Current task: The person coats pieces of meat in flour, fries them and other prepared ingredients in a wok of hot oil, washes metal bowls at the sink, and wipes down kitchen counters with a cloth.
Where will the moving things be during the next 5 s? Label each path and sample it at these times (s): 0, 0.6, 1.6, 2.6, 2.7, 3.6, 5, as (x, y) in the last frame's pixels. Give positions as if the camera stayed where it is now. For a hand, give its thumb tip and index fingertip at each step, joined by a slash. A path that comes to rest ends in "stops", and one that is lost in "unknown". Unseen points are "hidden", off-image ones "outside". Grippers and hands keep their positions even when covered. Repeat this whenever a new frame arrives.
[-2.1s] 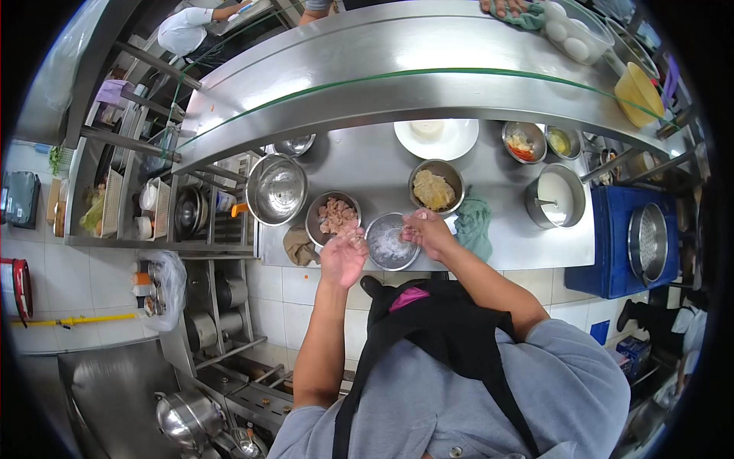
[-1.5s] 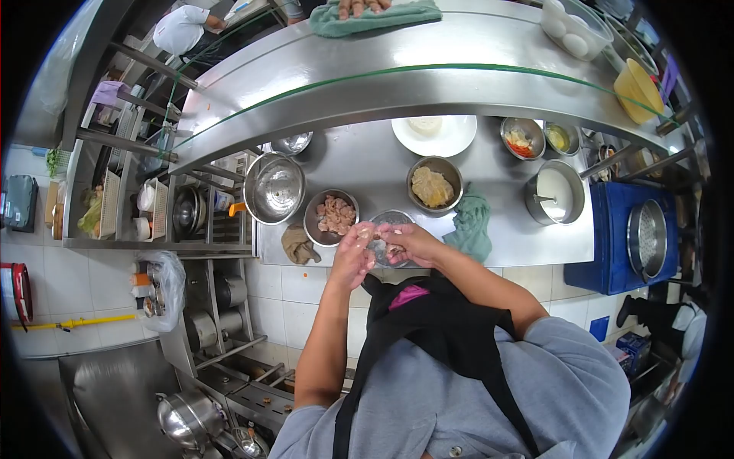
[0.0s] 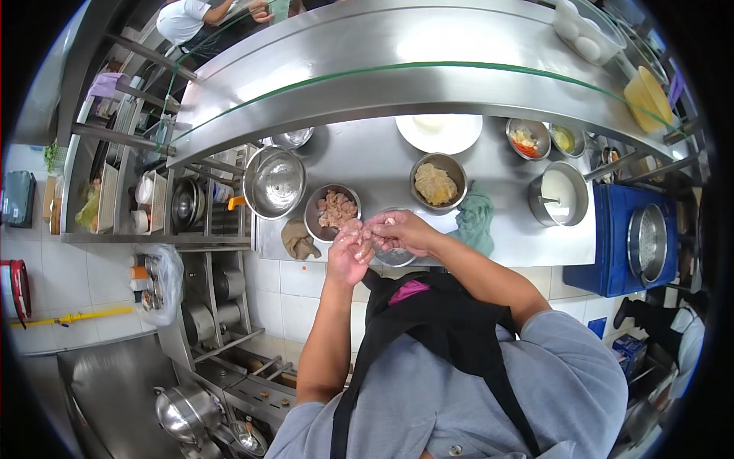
left hand: (353, 232)/(357, 224) (376, 234)/(378, 216) (312, 217)/(310, 203) (373, 233)/(378, 222) (371, 231)/(373, 222) (321, 232)/(324, 225) (382, 227)/(379, 217)
right hand: (375, 226)/(372, 226) (381, 227)/(372, 227) (402, 216)/(388, 211) (389, 228)/(387, 225) (390, 232)/(386, 229) (409, 224)/(404, 217) (405, 226)/(395, 204)

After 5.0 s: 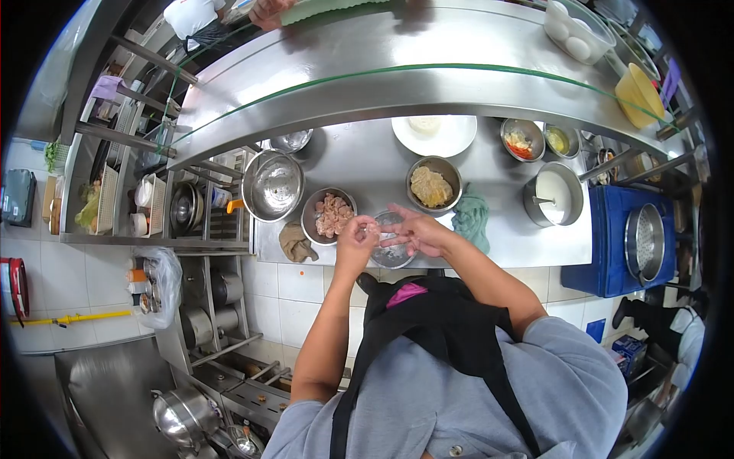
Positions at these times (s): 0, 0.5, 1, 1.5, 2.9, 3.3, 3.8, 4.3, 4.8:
small steel bowl with flour residue: (391, 240) (391, 240) (391, 240) (391, 240) outside (513, 443) (521, 444) (528, 445) (528, 445)
left hand: (378, 228)/(375, 218) (386, 236)/(392, 232) (348, 239)/(345, 233) (306, 221)/(316, 221) (583, 388)/(584, 387) outside outside outside outside
right hand: (401, 226)/(391, 206) (400, 214)/(377, 207) (425, 211)/(416, 208) (431, 227)/(428, 224) outside (514, 452)/(513, 449) outside outside outside

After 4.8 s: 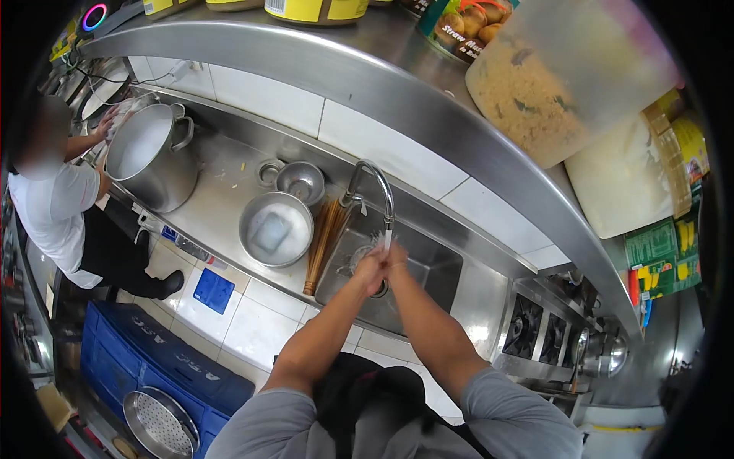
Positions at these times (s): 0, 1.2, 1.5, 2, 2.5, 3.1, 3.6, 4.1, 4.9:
left hand: (378, 240)/(391, 238) (381, 239)/(382, 239) (384, 241)/(390, 239) (382, 253)/(385, 259) (370, 189)/(373, 187) (497, 365)/(487, 366) (543, 424)/(538, 425) (523, 456)/(516, 455) outside
right hand: (380, 233)/(379, 239) (383, 238)/(374, 255) (402, 231)/(388, 243) (382, 239)/(384, 247) (407, 296)/(408, 290) (494, 450)/(493, 443) outside outside outside

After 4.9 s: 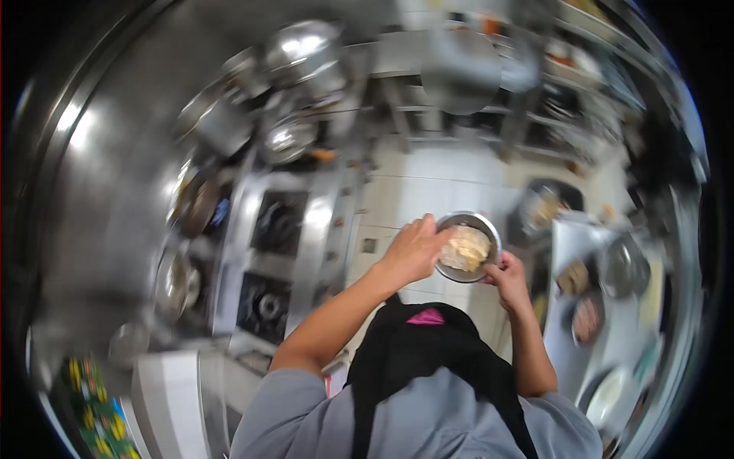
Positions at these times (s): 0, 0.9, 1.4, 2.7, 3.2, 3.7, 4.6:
steel bowl for battered fillets: (466, 247) (204, 202) (192, 205) (206, 211) (206, 194) (208, 196) (208, 184)
yellow battered fillet: (470, 247) (204, 208) (194, 209) stops
pale battered fillet: hidden hidden hidden (208, 209) (190, 204) hidden hidden
left hand: (436, 249)/(448, 229) (193, 210)/(193, 206) (184, 212)/(184, 209) (206, 216)/(206, 208) (188, 204)/(186, 203) (207, 194)/(207, 188) (191, 194)/(192, 193)
right hand: (485, 264)/(487, 262) (214, 200)/(214, 200) (200, 204)/(200, 204) (216, 209)/(218, 206) (215, 194)/(216, 193) (219, 196)/(222, 192) (218, 185)/(219, 184)

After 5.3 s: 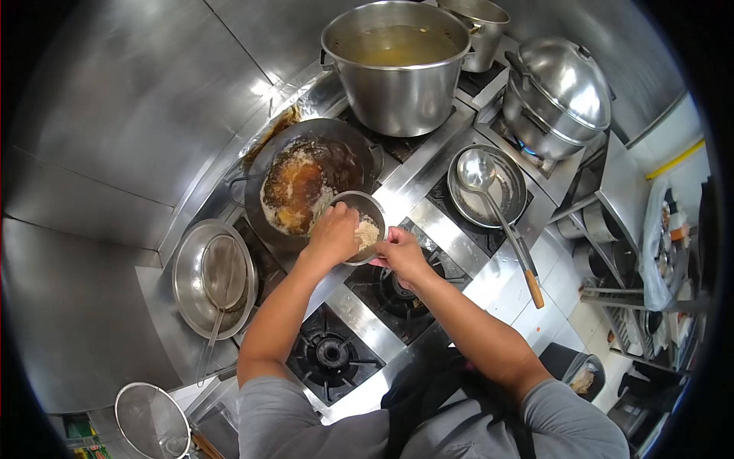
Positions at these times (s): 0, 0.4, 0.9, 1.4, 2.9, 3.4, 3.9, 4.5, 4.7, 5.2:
steel bowl for battered fillets: (351, 227) (351, 215) (371, 208) (440, 262) hidden hidden hidden hidden hidden hidden
steel bowl of raw meat chunks: hidden hidden hidden hidden hidden outside outside outside outside (451, 406)
pale battered fillet: (365, 233) (363, 224) (334, 176) (345, 168) hidden hidden hidden hidden hidden hidden
left hand: (355, 236)/(352, 219) (356, 226)/(351, 210) (335, 173)/(333, 164) (325, 148)/(332, 140) (246, 420)/(247, 419) (278, 419)/(278, 417) (370, 452)/(377, 443) (381, 458)/(377, 455) (384, 440)/(384, 429) (426, 372)/(431, 362)
right hand: (374, 241)/(384, 242) (369, 231)/(381, 232) (389, 224)/(398, 226) (457, 282)/(458, 277) (326, 451)/(327, 446) outside outside (508, 455)/(511, 446) (495, 442)/(497, 433) (466, 376)/(466, 374)

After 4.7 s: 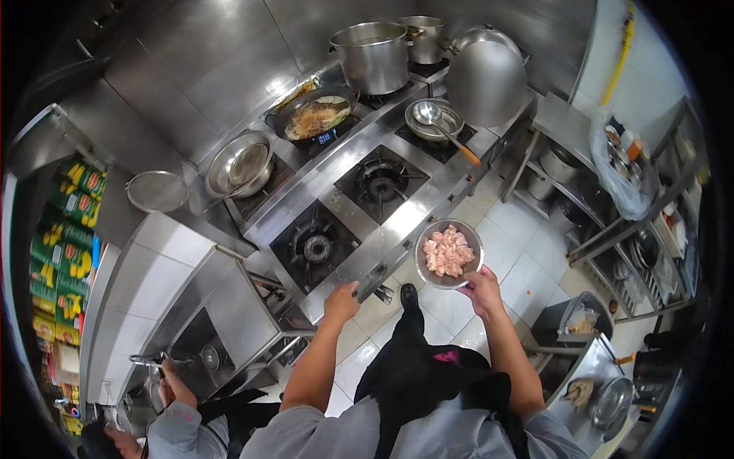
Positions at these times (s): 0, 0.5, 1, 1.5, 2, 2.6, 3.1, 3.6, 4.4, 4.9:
steel bowl of raw meat chunks: (448, 254) (386, 151) (374, 108) (371, 82) (374, 90) (365, 90) (367, 93) (369, 94) (363, 101) (364, 98)
clump of raw meat chunks: hidden hidden hidden (357, 111) (318, 115) hidden hidden hidden hidden hidden
clump of raw meat chunks: hidden hidden hidden hidden hidden (356, 115) (346, 101) (312, 119) hidden hidden
left hand: (353, 294)/(353, 282) (378, 171)/(381, 164) (364, 140)/(366, 136) (353, 111)/(352, 111) (326, 117)/(321, 116) (363, 111)/(359, 114) (340, 98)/(345, 98) (313, 121)/(312, 120) (327, 112)/(323, 115) (355, 124)/(354, 122)
right hand: (468, 273)/(467, 264) (412, 182)/(413, 182) (388, 134)/(389, 135) (379, 107)/(382, 109) (385, 115)/(383, 117) (376, 118)/(383, 119) (376, 118)/(377, 119) (382, 119)/(382, 121) (376, 126)/(375, 126) (376, 125)/(378, 125)

